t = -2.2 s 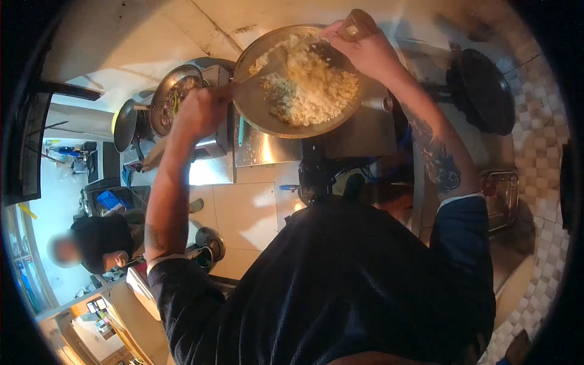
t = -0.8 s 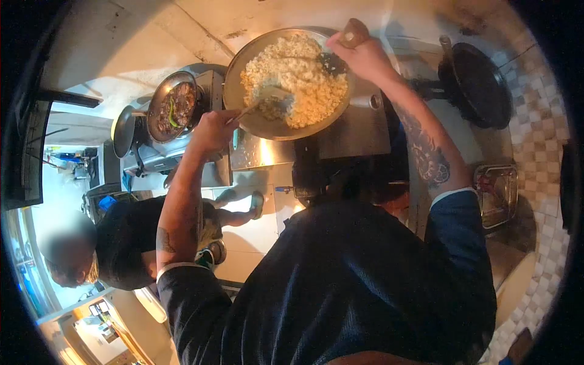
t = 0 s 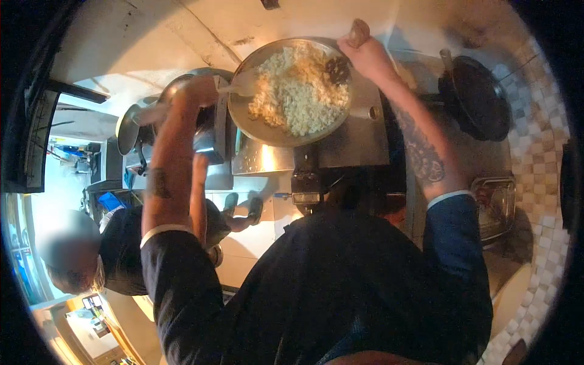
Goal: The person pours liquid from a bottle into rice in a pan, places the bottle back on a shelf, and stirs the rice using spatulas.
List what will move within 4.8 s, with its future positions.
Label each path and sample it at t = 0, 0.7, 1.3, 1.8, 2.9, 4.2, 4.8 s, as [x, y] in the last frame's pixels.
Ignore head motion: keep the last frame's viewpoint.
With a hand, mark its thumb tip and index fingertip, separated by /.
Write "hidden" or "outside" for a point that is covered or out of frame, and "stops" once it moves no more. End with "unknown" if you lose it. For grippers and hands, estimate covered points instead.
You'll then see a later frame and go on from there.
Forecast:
long metal wok spatula: [208, 93] [202, 80] [207, 56] [275, 31] [255, 134] [259, 140] [259, 140]
black slotted spatula with wooden handle: [347, 51] [350, 60] [376, 81] [382, 94] [415, 94] [408, 104] [370, 118]
left hand: [206, 98]/[204, 96] [202, 84]/[198, 83] [206, 58]/[205, 57] [273, 30]/[284, 25] [248, 149]/[261, 125] [266, 97]/[277, 91] [406, 238]/[475, 133]
right hand: [340, 44]/[346, 44] [349, 52]/[347, 46] [382, 83]/[379, 75] [385, 99]/[384, 89] [429, 105]/[425, 95] [427, 118]/[422, 106] [395, 132]/[391, 123]

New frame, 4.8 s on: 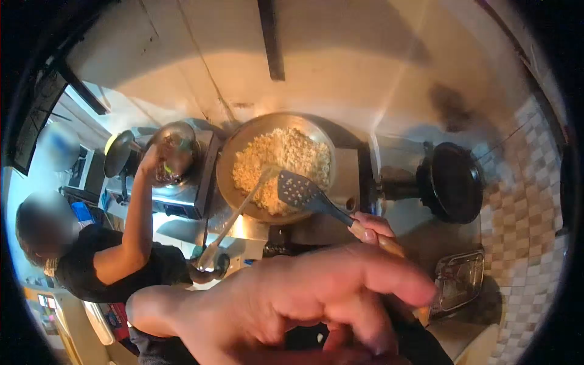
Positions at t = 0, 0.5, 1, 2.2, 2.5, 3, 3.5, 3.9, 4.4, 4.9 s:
long metal wok spatula: [237, 214] [237, 214] [237, 214] [274, 166] [301, 154] [213, 166] [231, 206] [193, 179] [229, 195] [240, 206]
black slotted spatula with wooden handle: [345, 217] [361, 214] [392, 279] [405, 216] [401, 205] [383, 178] [332, 154] [339, 128] [332, 126] [340, 135]
left hand: [337, 363]/[396, 312] [295, 244]/[296, 271] [292, 292]/[288, 315] [263, 161]/[264, 149] [308, 171]/[306, 168] [194, 173]/[209, 161] [225, 213]/[233, 203] [180, 182]/[180, 179] [231, 198]/[222, 200] [242, 206]/[238, 208]
right hand: [366, 231]/[363, 223] [389, 230]/[385, 217] [411, 301]/[411, 286] [427, 234]/[422, 223] [422, 222]/[419, 211] [399, 186]/[395, 177] [327, 148]/[326, 144] [332, 134]/[336, 122] [328, 114]/[328, 103] [338, 123]/[332, 119]

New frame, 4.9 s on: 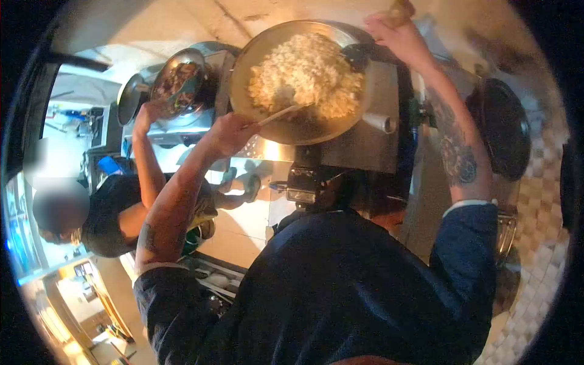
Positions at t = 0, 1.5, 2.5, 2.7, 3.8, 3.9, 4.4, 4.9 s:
long metal wok spatula: [255, 126] [205, 75] [217, 92] [228, 100] [213, 82] [210, 78] [233, 93] [202, 93]
black slotted spatula with wooden handle: [376, 38] [360, 30] [363, 38] [359, 66] [348, 32] [353, 31] [344, 39] [364, 47]
left hand: [257, 125]/[253, 128] [204, 70]/[200, 72] [223, 88]/[225, 85] [223, 104]/[231, 94] [207, 91]/[206, 94] [205, 86]/[205, 89] [238, 89]/[237, 89] [196, 94]/[191, 92]
right hand: [373, 23]/[364, 19] [351, 18]/[360, 18] [357, 29]/[352, 26] [364, 54]/[360, 52] [347, 23]/[342, 24] [355, 21]/[353, 23] [337, 28]/[334, 31] [362, 34]/[358, 36]

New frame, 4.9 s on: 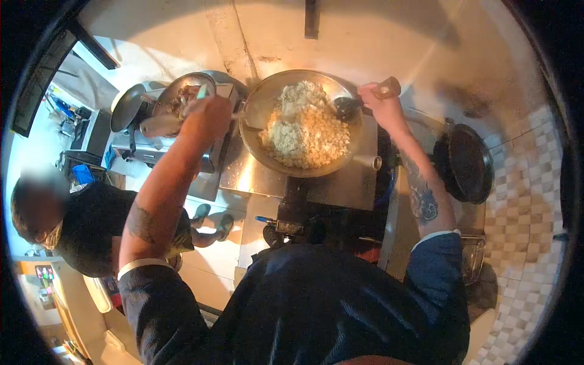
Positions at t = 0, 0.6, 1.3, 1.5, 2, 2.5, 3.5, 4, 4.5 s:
long metal wok spatula: [219, 116] [229, 120] [251, 115] [231, 110] [246, 134] [228, 118] [242, 162] [253, 144] [235, 124]
black slotted spatula with wooden handle: [363, 100] [361, 94] [345, 91] [355, 94] [349, 100] [364, 96] [381, 142] [399, 163] [405, 160]
left hand: [222, 114]/[215, 111] [245, 115]/[240, 118] [257, 114]/[253, 113] [237, 108]/[234, 108] [258, 131]/[254, 131] [235, 124]/[235, 122] [250, 162]/[251, 159] [242, 150]/[253, 144] [191, 132]/[202, 123]
right hand: [364, 90]/[360, 92] [358, 88]/[354, 86] [344, 84]/[340, 83] [359, 90]/[353, 87] [347, 90]/[343, 93] [369, 92]/[363, 88] [396, 157]/[393, 146] [400, 163]/[398, 152] [407, 164]/[404, 152]

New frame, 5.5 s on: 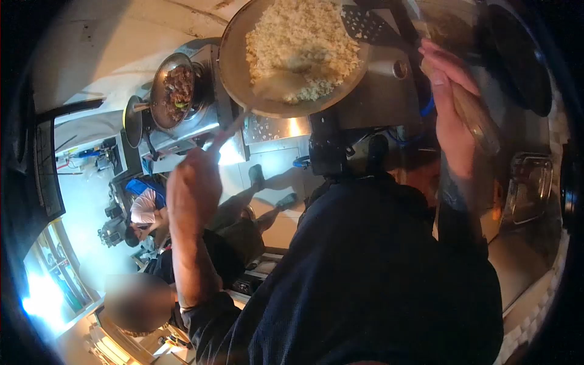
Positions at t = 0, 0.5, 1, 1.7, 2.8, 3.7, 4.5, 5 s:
long metal wok spatula: [228, 132] [233, 108] [296, 55] [179, 84] [237, 92] [168, 97] [213, 94] [188, 97]
black slotted spatula with wooden handle: [418, 57] [427, 61] [465, 75] [415, 19] outside outside outside outside
left hand: [211, 158]/[222, 133] [217, 134]/[226, 111] [329, 68]/[323, 64] [167, 88]/[167, 93] [248, 90]/[238, 96] [166, 98]/[169, 95] [223, 87]/[221, 87] [192, 88]/[197, 75]
right hand: [443, 76]/[429, 55] [446, 71]/[434, 53] [478, 85]/[474, 70] [415, 13]/[403, 2] outside outside outside outside

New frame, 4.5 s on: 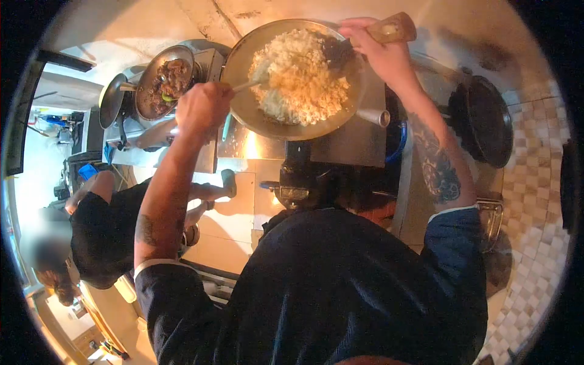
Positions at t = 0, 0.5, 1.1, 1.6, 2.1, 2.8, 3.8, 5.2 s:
long metal wok spatula: [219, 96] [200, 90] [219, 86] [193, 69] [220, 76] [225, 98] [186, 88] [193, 75]
black slotted spatula with wooden handle: [361, 41] [366, 46] [338, 31] [357, 26] [327, 33] [341, 41] [365, 48] [390, 57]
left hand: [232, 92]/[227, 92] [209, 82]/[216, 72] [228, 82]/[225, 82] [190, 72]/[193, 69] [229, 73]/[226, 71] [235, 90]/[232, 89] [185, 82]/[183, 79] [182, 74]/[180, 80]
right hand: [358, 28]/[345, 25] [367, 35]/[359, 28] [326, 24]/[322, 24] [356, 18]/[347, 14] [321, 30]/[317, 27] [332, 34]/[325, 35] [366, 37]/[358, 37] [396, 47]/[387, 41]

